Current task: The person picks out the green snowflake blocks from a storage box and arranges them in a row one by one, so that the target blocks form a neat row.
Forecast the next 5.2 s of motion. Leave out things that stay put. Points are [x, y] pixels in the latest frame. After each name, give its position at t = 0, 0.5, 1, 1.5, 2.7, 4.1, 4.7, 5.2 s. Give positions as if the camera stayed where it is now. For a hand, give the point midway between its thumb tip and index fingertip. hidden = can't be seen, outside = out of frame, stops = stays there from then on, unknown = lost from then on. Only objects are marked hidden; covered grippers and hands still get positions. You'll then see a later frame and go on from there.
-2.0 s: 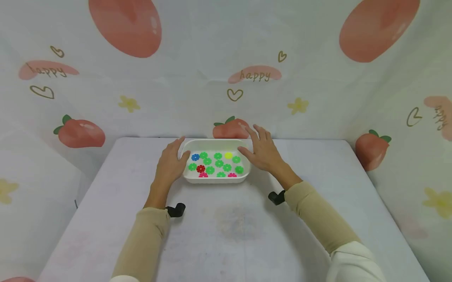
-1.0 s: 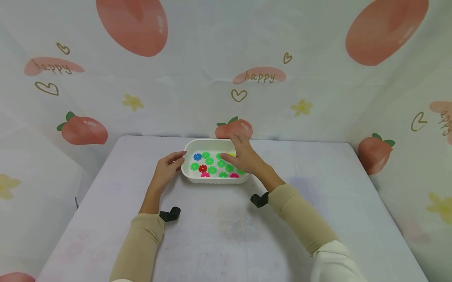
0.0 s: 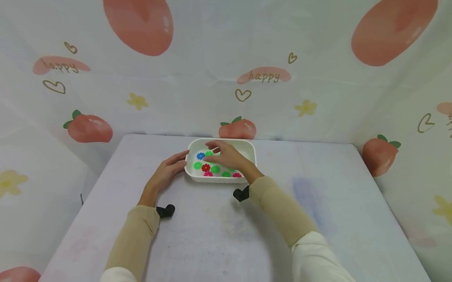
green snowflake block: [198, 165] [198, 165] [198, 165] [197, 165] [210, 149] [248, 143] [261, 149] [267, 159]
right hand: [202, 152] [193, 158] [193, 163] [193, 165] [207, 149] [246, 141] [261, 148] [267, 156]

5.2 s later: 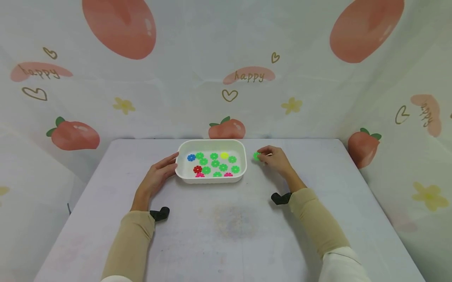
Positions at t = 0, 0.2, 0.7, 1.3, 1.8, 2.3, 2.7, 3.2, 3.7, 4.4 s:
right hand: [256, 155] [256, 157] [253, 158] [257, 149] [254, 145] [247, 142] [239, 143] [223, 144] [208, 151] [198, 158]

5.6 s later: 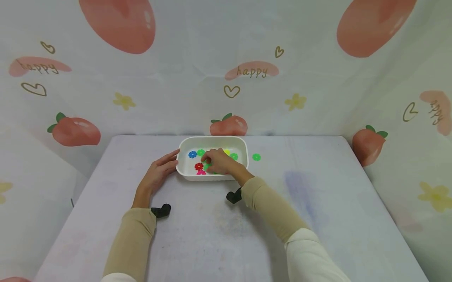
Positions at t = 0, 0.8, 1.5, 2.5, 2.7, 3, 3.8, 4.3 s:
green snowflake block: [207, 166] [212, 156] [223, 150] [251, 147] [257, 149] [260, 152] [264, 158] [265, 158]
right hand: [201, 167] [209, 157] [221, 150] [250, 145] [255, 147] [259, 150] [265, 156] [267, 153]

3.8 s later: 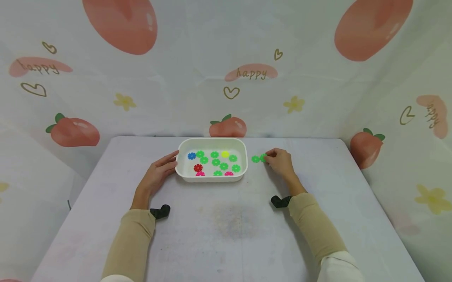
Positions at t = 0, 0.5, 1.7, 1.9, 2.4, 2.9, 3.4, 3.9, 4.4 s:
right hand: [264, 157] [266, 153] [252, 139] [246, 140] [231, 141] [216, 144] [205, 149] [198, 155] [195, 157]

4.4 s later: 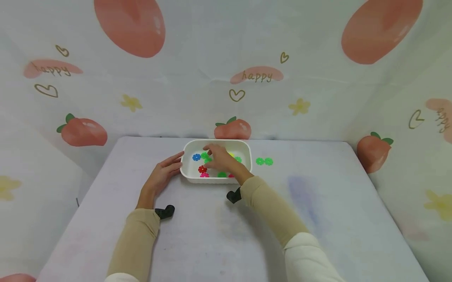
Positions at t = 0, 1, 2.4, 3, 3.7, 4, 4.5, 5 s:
green snowflake block: [208, 161] [207, 160] [224, 145] [239, 144] [259, 149] [267, 152] [278, 157] [278, 161]
right hand: [200, 158] [202, 161] [220, 144] [238, 144] [258, 146] [265, 149] [278, 155] [278, 158]

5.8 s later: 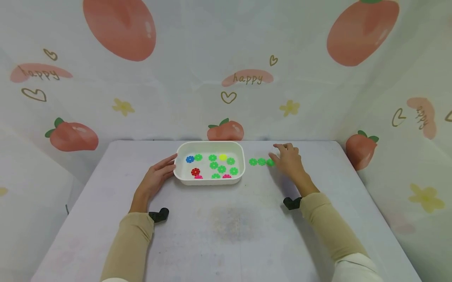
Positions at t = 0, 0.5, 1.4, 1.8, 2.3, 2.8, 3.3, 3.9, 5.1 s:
right hand: [271, 150] [262, 145] [236, 145] [226, 148] [213, 152] [201, 153] [193, 157] [188, 159] [197, 162]

